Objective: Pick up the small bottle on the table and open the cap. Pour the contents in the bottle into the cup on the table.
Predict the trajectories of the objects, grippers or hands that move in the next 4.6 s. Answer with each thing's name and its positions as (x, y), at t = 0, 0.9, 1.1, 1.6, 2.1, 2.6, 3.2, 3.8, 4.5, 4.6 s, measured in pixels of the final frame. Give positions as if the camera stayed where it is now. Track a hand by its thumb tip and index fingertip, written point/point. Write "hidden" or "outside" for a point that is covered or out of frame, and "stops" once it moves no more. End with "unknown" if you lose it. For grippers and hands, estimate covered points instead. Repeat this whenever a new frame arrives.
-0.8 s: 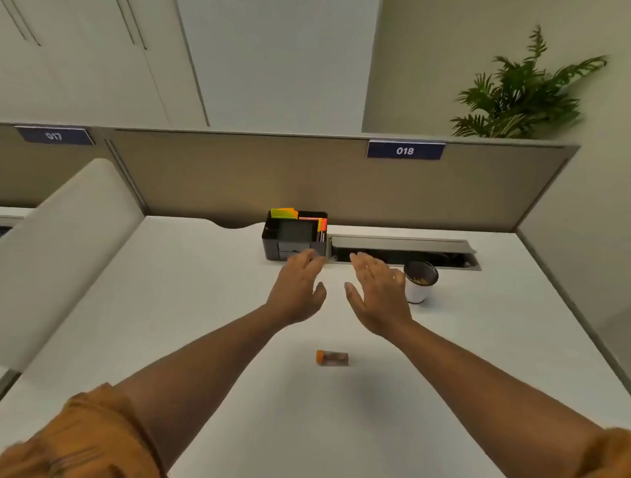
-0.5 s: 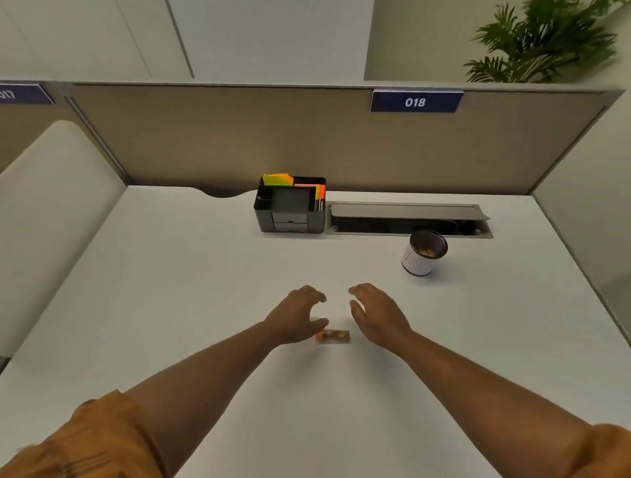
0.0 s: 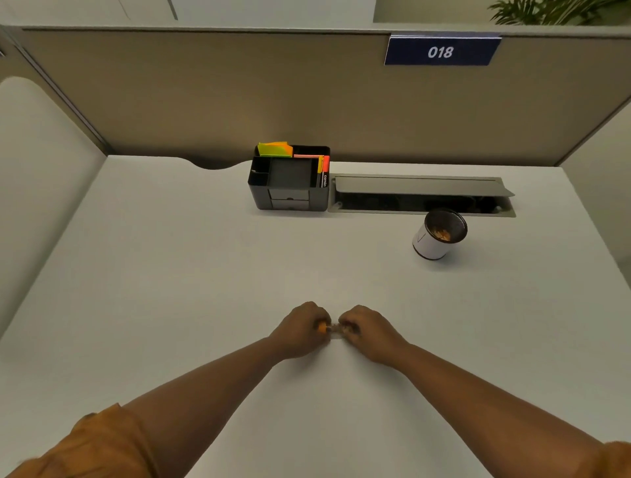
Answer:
small clear bottle: (337, 329) (347, 289) (346, 290) (346, 290) (357, 288) (432, 226) (466, 236) (463, 216) (464, 218) (466, 221)
orange bottle cap: (322, 327) (333, 284) (334, 285) (334, 287) (323, 290) (359, 271) (371, 256) stops
left hand: (326, 335)/(328, 327) (335, 294)/(339, 283) (335, 294)/(341, 283) (337, 295)/(340, 283) (325, 291)/(325, 289) (362, 273)/(360, 273) (372, 260)/(372, 255) stops
right hand: (347, 333)/(343, 330) (343, 297)/(339, 287) (344, 298)/(339, 289) (345, 299)/(340, 289) (363, 299)/(358, 288) (427, 237)/(436, 222) (457, 237)/(466, 226) (456, 223)/(471, 211) (463, 224)/(477, 213) (465, 227)/(479, 218)

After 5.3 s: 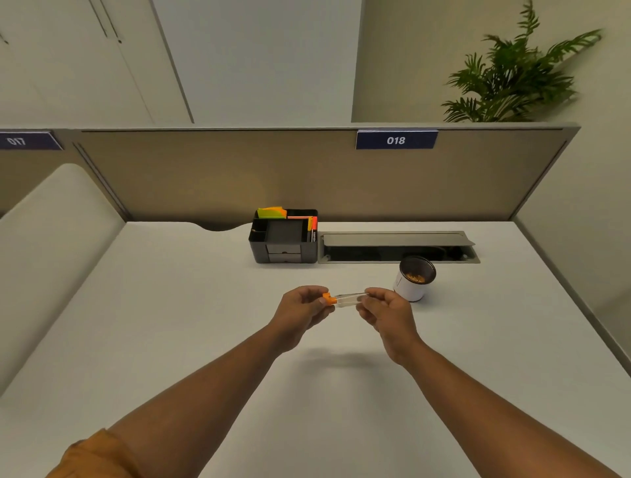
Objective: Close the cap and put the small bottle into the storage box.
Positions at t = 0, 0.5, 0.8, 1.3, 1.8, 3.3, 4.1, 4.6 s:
small clear bottle: (349, 300) (339, 311) (340, 312) (339, 310) (337, 309) (321, 289) (284, 234) (282, 233)
orange bottle cap: (328, 299) (320, 311) (322, 311) (321, 308) (319, 308) (308, 283) (273, 233) (271, 233)
left hand: (327, 302)/(328, 295) (318, 314)/(321, 306) (319, 314)/(322, 305) (317, 314)/(322, 303) (316, 312)/(319, 303) (300, 319)/(299, 313) (286, 302)/(290, 296) (285, 294)/(289, 293)
right hand: (365, 299)/(364, 292) (356, 314)/(354, 303) (354, 319)/(353, 306) (354, 308)/(350, 311) (350, 316)/(348, 307) (327, 298)/(329, 289) (293, 235)/(289, 234) (295, 236)/(290, 226)

